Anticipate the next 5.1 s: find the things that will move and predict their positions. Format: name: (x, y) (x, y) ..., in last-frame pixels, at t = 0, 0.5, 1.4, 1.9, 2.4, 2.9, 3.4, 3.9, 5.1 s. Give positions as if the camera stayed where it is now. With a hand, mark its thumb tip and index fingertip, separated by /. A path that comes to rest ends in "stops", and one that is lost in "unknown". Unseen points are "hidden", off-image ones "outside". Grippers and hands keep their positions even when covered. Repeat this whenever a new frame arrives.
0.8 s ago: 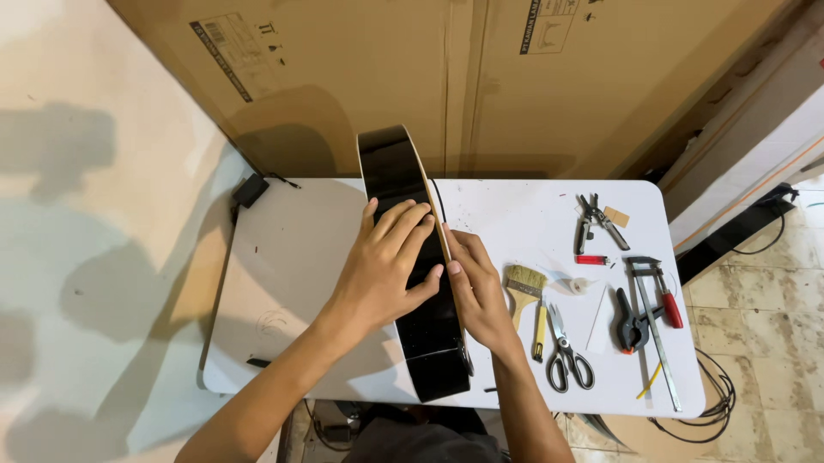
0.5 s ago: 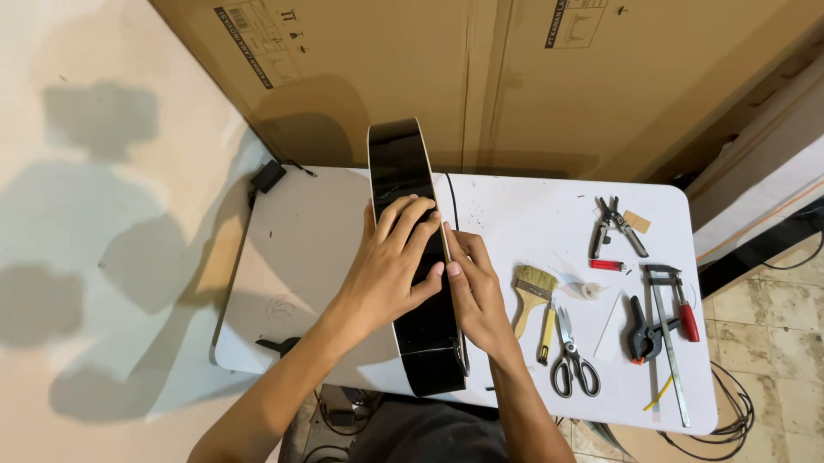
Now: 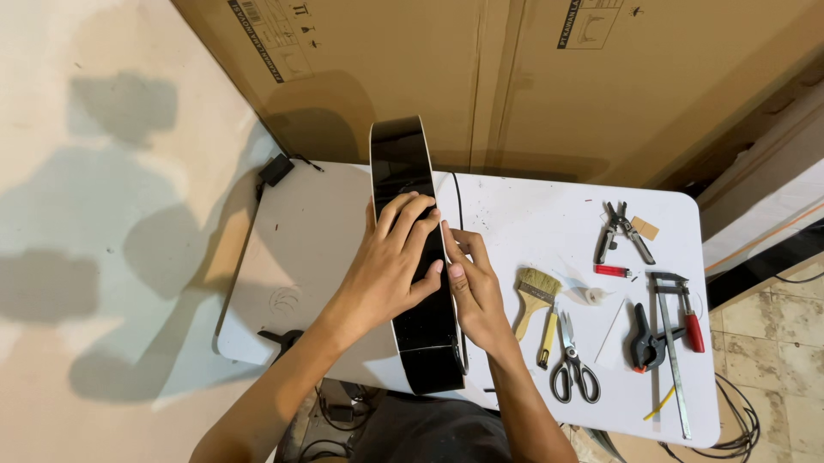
thin black binding strip: (460, 242) (459, 247) (449, 258) (447, 259) stops
right hand: (457, 260)/(442, 221) (444, 277)/(444, 228) (445, 284)/(445, 237) (441, 285)/(443, 238) (448, 280)/(437, 247) (522, 284)/(507, 276) (463, 222)/(447, 203) (431, 182)/(436, 152) (433, 178)/(420, 152)

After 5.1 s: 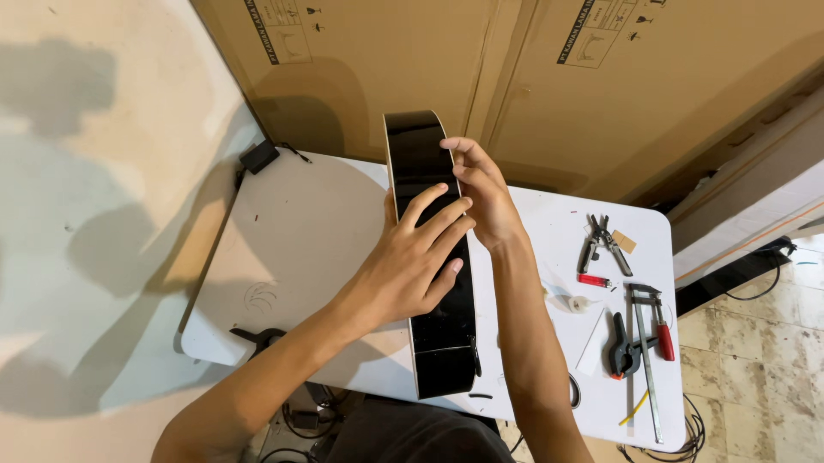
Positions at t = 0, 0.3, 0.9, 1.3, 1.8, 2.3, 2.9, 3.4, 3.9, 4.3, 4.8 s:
black guitar body: (431, 255) (432, 253) (431, 256) (435, 255) (436, 251) (437, 248) (438, 248) (438, 247) (439, 246) (440, 240) (440, 251)
thin black binding strip: (466, 250) (468, 248) (465, 250) (469, 249) (473, 242) (472, 236) (474, 238) (474, 237) (482, 248) (491, 255) (487, 266)
left hand: (456, 262)/(473, 220) (456, 263)/(474, 223) (476, 260)/(460, 169) (471, 274)/(454, 162) (475, 244)/(452, 157) (477, 244)/(453, 156) (476, 252)/(458, 161) (475, 250)/(460, 162) (472, 247)/(461, 161) (475, 242)/(461, 162) (476, 250)/(462, 169)
right hand: (457, 171)/(444, 144) (454, 166)/(448, 134) (463, 180)/(452, 140) (461, 201)/(462, 151) (469, 205)/(460, 163) (471, 205)/(460, 165) (473, 207)/(461, 167) (472, 208)/(460, 169) (512, 221)/(490, 187) (560, 308)/(557, 300) (469, 310)/(470, 303)

